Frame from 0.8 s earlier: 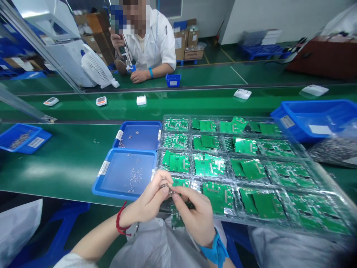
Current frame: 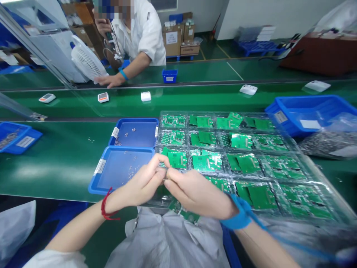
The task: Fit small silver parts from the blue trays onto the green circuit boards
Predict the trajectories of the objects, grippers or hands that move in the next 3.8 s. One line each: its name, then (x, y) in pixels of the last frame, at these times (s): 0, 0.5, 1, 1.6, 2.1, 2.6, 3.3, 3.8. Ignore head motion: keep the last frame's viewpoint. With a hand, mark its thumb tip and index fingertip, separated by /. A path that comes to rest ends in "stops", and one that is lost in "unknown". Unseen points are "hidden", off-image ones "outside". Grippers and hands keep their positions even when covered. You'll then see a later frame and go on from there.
green circuit board: (184, 211) (154, 131) (159, 138) (149, 135) (152, 127) (154, 141) (156, 137) (150, 138)
bunch of small silver parts: (163, 172) (139, 122) (139, 127) (135, 122) (139, 123) (138, 129) (137, 131) (136, 124)
left hand: (163, 168)/(168, 169) (144, 122)/(143, 120) (143, 120)/(139, 127) (136, 114)/(138, 122) (137, 122)/(138, 125) (138, 125)/(139, 130) (138, 128)/(136, 129) (138, 119)/(139, 123)
right hand: (164, 180)/(171, 189) (141, 115)/(141, 124) (141, 127)/(139, 122) (135, 119)/(138, 126) (142, 121)/(143, 125) (138, 131)/(144, 133) (141, 129)/(148, 131) (136, 125)/(139, 132)

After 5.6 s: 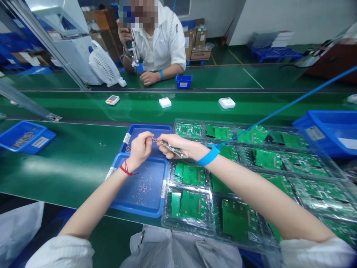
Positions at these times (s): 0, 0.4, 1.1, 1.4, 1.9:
green circuit board: (173, 150) (175, 149) (173, 156) (174, 158) (177, 152)
left hand: (152, 135)/(151, 134) (156, 138)/(160, 137) (155, 136)/(156, 135) (156, 137)/(157, 137) (156, 145)/(156, 144)
right hand: (157, 139)/(162, 146) (162, 137)/(165, 143) (156, 140)/(158, 133) (158, 140)/(160, 145) (159, 141)/(165, 147)

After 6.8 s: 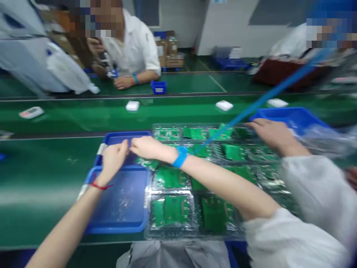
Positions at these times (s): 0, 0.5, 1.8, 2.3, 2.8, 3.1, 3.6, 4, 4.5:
green circuit board: (148, 162) (154, 159) (172, 167) (172, 167) (174, 167) (177, 168) (217, 216) (237, 236) (222, 222)
left hand: (127, 142)/(125, 154) (123, 143)/(127, 143) (124, 145)/(122, 144) (117, 152)/(105, 160) (121, 152)/(117, 155) (121, 142)/(120, 146) (121, 136)/(123, 145) (132, 134)/(128, 146) (140, 139)/(138, 146)
right hand: (127, 151)/(133, 151) (138, 143)/(141, 148) (154, 148)/(156, 153) (153, 148)/(155, 153) (154, 148)/(157, 154) (158, 148)/(161, 154) (188, 177)/(191, 187) (212, 190)/(209, 202) (200, 179)/(200, 188)

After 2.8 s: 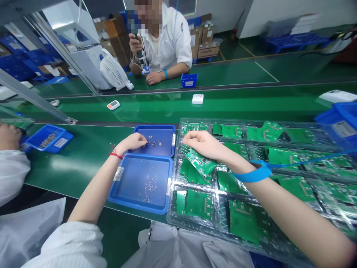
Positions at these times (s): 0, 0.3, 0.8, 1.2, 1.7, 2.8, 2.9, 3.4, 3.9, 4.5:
green circuit board: (201, 162) (205, 164) (253, 223) (279, 252) (258, 231) (219, 222) (220, 219) (220, 218) (213, 211) (219, 216)
left hand: (150, 142)/(146, 144) (150, 133)/(149, 137) (151, 127)/(152, 136) (161, 126)/(156, 137) (169, 131)/(166, 138) (218, 198)/(216, 202) (222, 202)/(214, 203) (221, 210)/(221, 212) (211, 211)/(194, 185) (215, 220)/(208, 198)
right hand: (182, 141)/(184, 147) (186, 141)/(189, 148) (218, 174)/(221, 186) (249, 193)/(241, 206) (233, 180)/(230, 189) (219, 205)/(213, 197) (218, 204)/(214, 200) (223, 213)/(217, 207) (238, 208)/(239, 206) (244, 207)/(241, 207)

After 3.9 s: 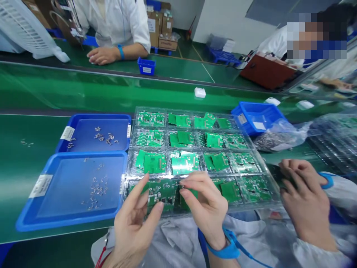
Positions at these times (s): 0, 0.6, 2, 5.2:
green circuit board: (162, 197) (167, 199) (177, 211) (166, 206)
left hand: (160, 198)/(146, 176) (164, 205)/(159, 185) (168, 236)/(187, 222) (161, 213)/(160, 194)
right hand: (182, 187)/(182, 186) (186, 186)/(182, 186) (186, 192)/(178, 193) (183, 191)/(176, 191)

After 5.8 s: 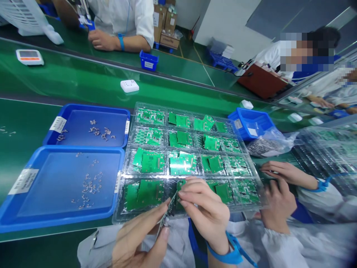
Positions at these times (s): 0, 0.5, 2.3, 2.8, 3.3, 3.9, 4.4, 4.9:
green circuit board: (167, 214) (166, 217) (174, 221) (159, 218) (182, 196) (181, 196) (161, 186) (161, 186)
right hand: (182, 198)/(176, 197) (182, 195)/(174, 196) (177, 200)/(179, 205) (159, 223)/(160, 223) (177, 208)/(181, 209) (177, 206)/(181, 207) (165, 188)/(166, 196) (166, 190)/(167, 183)

